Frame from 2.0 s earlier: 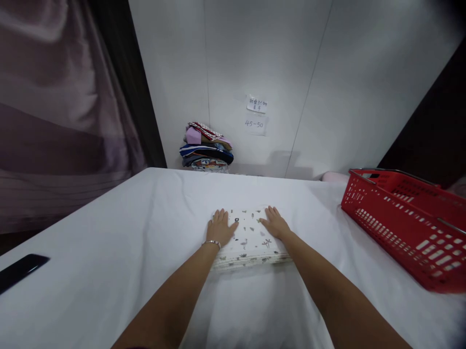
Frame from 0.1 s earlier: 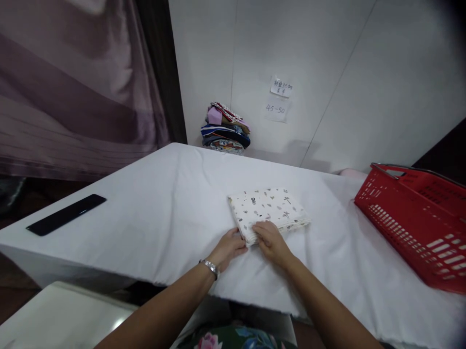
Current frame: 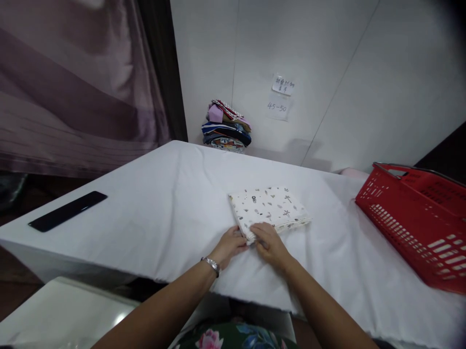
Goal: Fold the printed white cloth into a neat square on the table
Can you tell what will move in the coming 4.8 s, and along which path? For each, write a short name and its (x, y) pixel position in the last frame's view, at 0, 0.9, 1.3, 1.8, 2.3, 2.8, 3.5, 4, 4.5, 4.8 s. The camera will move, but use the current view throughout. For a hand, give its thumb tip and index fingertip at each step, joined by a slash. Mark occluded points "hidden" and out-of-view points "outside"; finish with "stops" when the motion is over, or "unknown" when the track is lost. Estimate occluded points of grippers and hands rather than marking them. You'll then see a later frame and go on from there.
left hand: (251, 240)/(247, 228) (253, 238)/(248, 228) (234, 216)/(233, 212) (228, 203)/(233, 198) (228, 202)/(233, 198) (222, 202)/(227, 202) (258, 222)/(261, 210) (260, 222)/(261, 211) (262, 230)/(266, 218) (263, 231)/(265, 218)
right hand: (259, 241)/(250, 229) (255, 245)/(248, 228) (260, 243)/(251, 231) (260, 248)/(251, 236) (261, 249)/(251, 236) (260, 249)/(252, 239) (256, 248)/(248, 243) (257, 252)/(249, 241) (279, 213)/(276, 201) (277, 209)/(282, 200)

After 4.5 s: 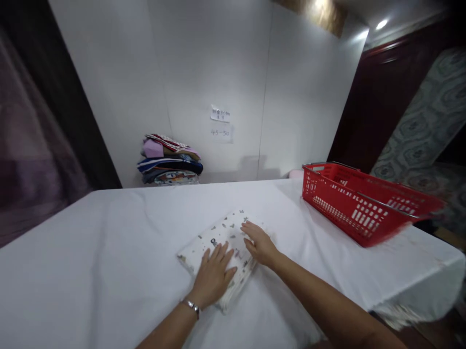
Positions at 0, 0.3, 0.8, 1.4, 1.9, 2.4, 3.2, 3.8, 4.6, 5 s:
printed white cloth: (229, 250) (229, 250) (229, 250) (229, 250) (229, 250) (231, 245) (230, 241) stops
left hand: (234, 265)/(234, 248) (234, 266)/(234, 249) (235, 267)/(234, 249) (218, 244)/(212, 232) (218, 244)/(211, 233) (212, 233)/(207, 236) (207, 248)/(198, 256) (225, 253)/(222, 238) (223, 250)/(221, 238) (221, 212)/(213, 215)
right hand: (246, 238)/(239, 226) (244, 232)/(247, 220) (220, 228)/(222, 215) (219, 228)/(221, 216) (231, 220)/(231, 209) unknown

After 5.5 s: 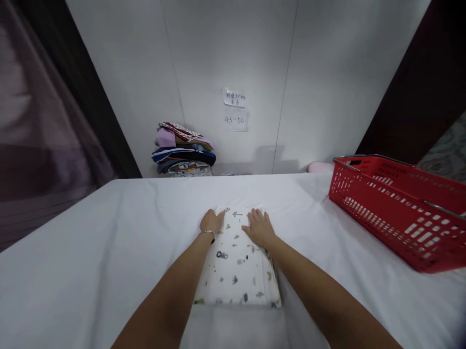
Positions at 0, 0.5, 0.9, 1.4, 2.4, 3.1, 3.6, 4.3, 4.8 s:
left hand: (224, 210)/(216, 213) (231, 237)/(225, 223) (231, 245)/(227, 230) (238, 249)/(235, 240) (260, 243)/(261, 246) (262, 241)/(263, 246) (263, 240)/(262, 246) (265, 238)/(262, 247) (265, 238)/(262, 242)
right hand: (244, 226)/(249, 213) (239, 233)/(245, 218) (233, 260)/(237, 240) (271, 252)/(267, 246) (270, 245)/(268, 247) stops

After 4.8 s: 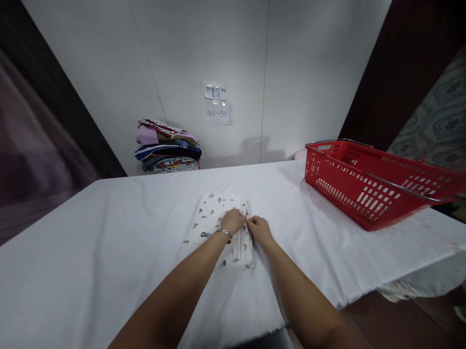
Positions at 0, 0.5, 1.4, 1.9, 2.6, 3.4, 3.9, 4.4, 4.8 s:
left hand: (244, 218)/(242, 223) (246, 217)/(242, 225) (244, 218)/(241, 223) (244, 218)/(242, 223) (248, 214)/(242, 222) (244, 216)/(241, 222) (242, 220)/(243, 219) (246, 231)/(248, 222) (223, 209)/(224, 204)
right hand: (249, 222)/(247, 225) (249, 221)/(247, 224) (249, 219)/(249, 224) (249, 221)/(249, 223) (248, 219)/(246, 222) (249, 220)/(249, 224) (251, 212)/(247, 207) (229, 206)/(237, 197) (230, 208)/(237, 198)

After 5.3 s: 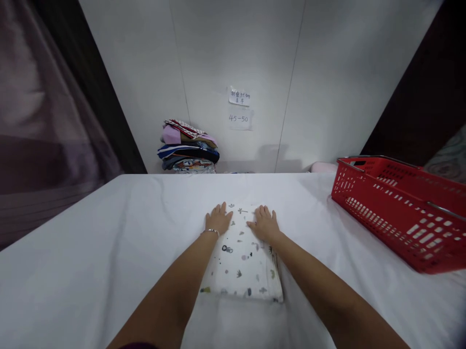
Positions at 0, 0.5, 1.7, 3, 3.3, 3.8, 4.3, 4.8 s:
left hand: (231, 213)/(224, 203) (229, 214)/(218, 205) (232, 311)/(236, 288) (232, 302)/(237, 281) (244, 272)/(242, 247) (242, 271)/(240, 245) unknown
right hand: (247, 223)/(255, 210) (244, 232)/(249, 219) (266, 293)/(259, 269) (254, 294)/(246, 266) (230, 242)/(225, 227) (205, 228)/(208, 213) (223, 218)/(230, 205) (236, 215)/(241, 203)

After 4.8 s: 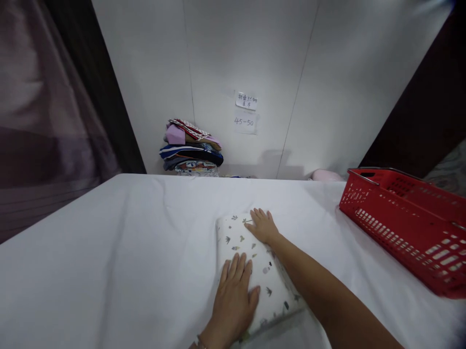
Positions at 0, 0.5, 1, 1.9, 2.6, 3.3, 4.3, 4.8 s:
printed white cloth: (256, 265) (256, 265) (256, 265) (256, 265) (256, 265) (256, 265) (249, 279) (247, 277)
right hand: (245, 224)/(250, 211) (230, 241)/(231, 224) (224, 244)/(224, 226) (239, 247)/(241, 227) (237, 234)/(240, 217) (266, 247)/(268, 231) (297, 337)/(286, 302) (302, 348)/(279, 322)

